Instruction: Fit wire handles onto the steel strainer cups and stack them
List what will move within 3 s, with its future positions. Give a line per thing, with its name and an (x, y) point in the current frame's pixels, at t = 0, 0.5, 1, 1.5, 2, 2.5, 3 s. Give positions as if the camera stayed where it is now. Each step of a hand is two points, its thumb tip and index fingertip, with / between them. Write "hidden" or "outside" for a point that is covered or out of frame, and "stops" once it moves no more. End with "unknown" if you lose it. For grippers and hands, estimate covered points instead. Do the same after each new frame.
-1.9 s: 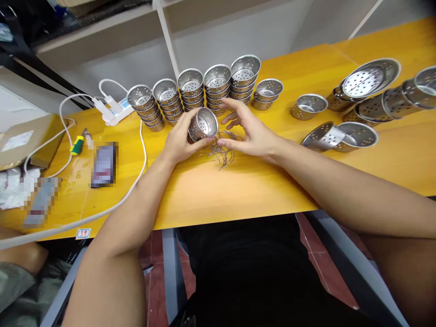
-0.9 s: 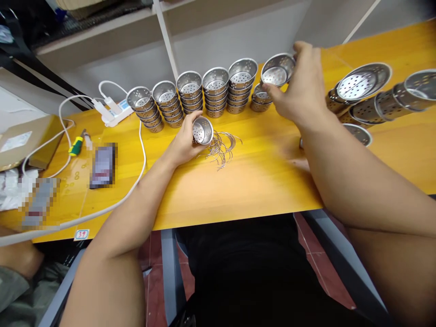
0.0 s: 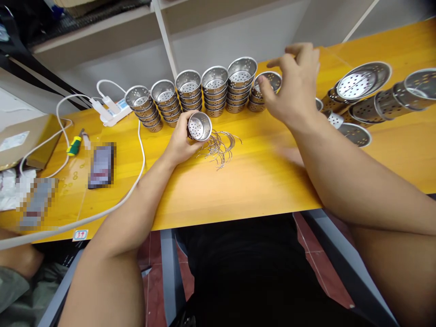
perforated steel strainer cup: (199, 127) (200, 133) (203, 132) (203, 131) (203, 128) (218, 126) (281, 68)
left hand: (209, 144)/(198, 113) (213, 147)/(205, 122) (213, 146)/(206, 119) (213, 145)/(205, 118) (213, 145)/(200, 116) (216, 150)/(210, 115) (209, 143)/(209, 121)
right hand: (253, 88)/(260, 74) (204, 149)/(199, 147) (206, 143)/(214, 136) (206, 142)/(215, 137) (215, 145)/(217, 135) (212, 147)/(206, 111) (267, 79)/(275, 62)

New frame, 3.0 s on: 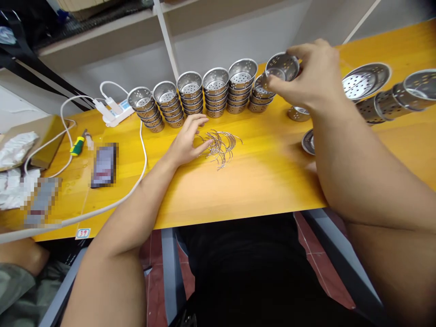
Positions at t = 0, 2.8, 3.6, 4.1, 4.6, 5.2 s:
perforated steel strainer cup: (281, 70) (270, 79) stops
perforated steel strainer cup: (309, 143) (291, 111) (201, 129) (199, 127) (200, 125) (199, 121)
left hand: (210, 143)/(210, 122) (209, 144)/(210, 129) (207, 143)/(202, 115) (206, 142)/(200, 114) (208, 141)/(202, 112) (207, 138)/(199, 105)
right hand: (267, 80)/(275, 64) (285, 124)/(291, 122) (200, 146)/(198, 137) (200, 140)/(204, 132) (201, 138)/(205, 132) (204, 134)/(207, 126)

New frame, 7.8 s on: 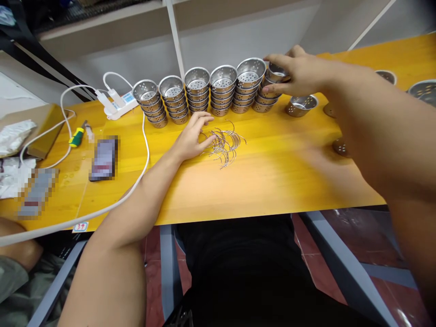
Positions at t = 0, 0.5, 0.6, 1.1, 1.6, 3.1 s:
perforated steel strainer cup: (301, 105) (301, 105) (294, 108) (254, 121) (210, 129) (207, 125)
left hand: (213, 139)/(214, 121) (213, 139)/(214, 122) (213, 139)/(214, 122) (218, 148)/(218, 124) (218, 147)/(215, 115) (216, 141)/(207, 113)
right hand: (260, 95)/(269, 59) (300, 86)/(305, 73) unknown

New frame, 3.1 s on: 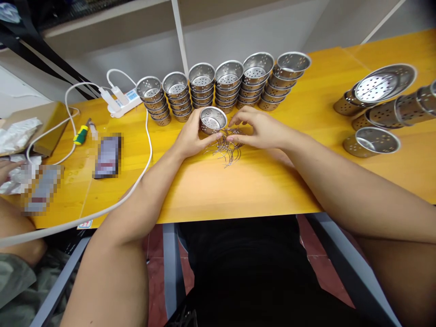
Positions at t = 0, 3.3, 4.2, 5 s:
perforated steel strainer cup: (213, 122) (312, 92) stops
perforated steel strainer cup: (383, 84) (405, 18) (218, 125) (219, 127)
perforated steel strainer cup: hidden (364, 32) (209, 129) (210, 133)
left hand: (222, 139)/(212, 110) (220, 138)/(221, 117) (221, 143)/(220, 113) (216, 143)/(224, 112)
right hand: (227, 143)/(229, 129) (325, 63)/outside (221, 137)/(214, 125) (223, 144)/(227, 131)

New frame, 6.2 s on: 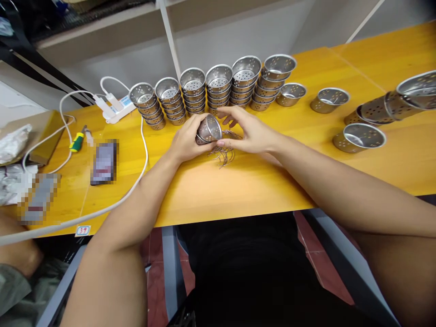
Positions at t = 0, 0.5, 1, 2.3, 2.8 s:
perforated steel strainer cup: (211, 129) (256, 105) (295, 85) (291, 87) (291, 87)
left hand: (218, 146)/(211, 116) (217, 148)/(206, 108) (218, 149)/(207, 108) (218, 146)/(213, 120) (218, 148)/(214, 119)

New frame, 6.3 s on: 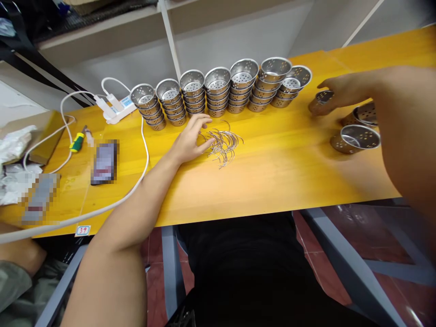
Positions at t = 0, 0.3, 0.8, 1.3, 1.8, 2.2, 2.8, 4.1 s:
perforated steel strainer cup: hidden hidden (224, 134) (212, 131) (212, 133) (212, 130) (212, 131) (314, 56)
left hand: (212, 141)/(213, 123) (213, 141)/(213, 123) (222, 160)/(221, 120) (220, 150)/(216, 119) (218, 151)/(217, 118) (218, 149)/(215, 116) (217, 148)/(214, 118) (214, 141)/(211, 122)

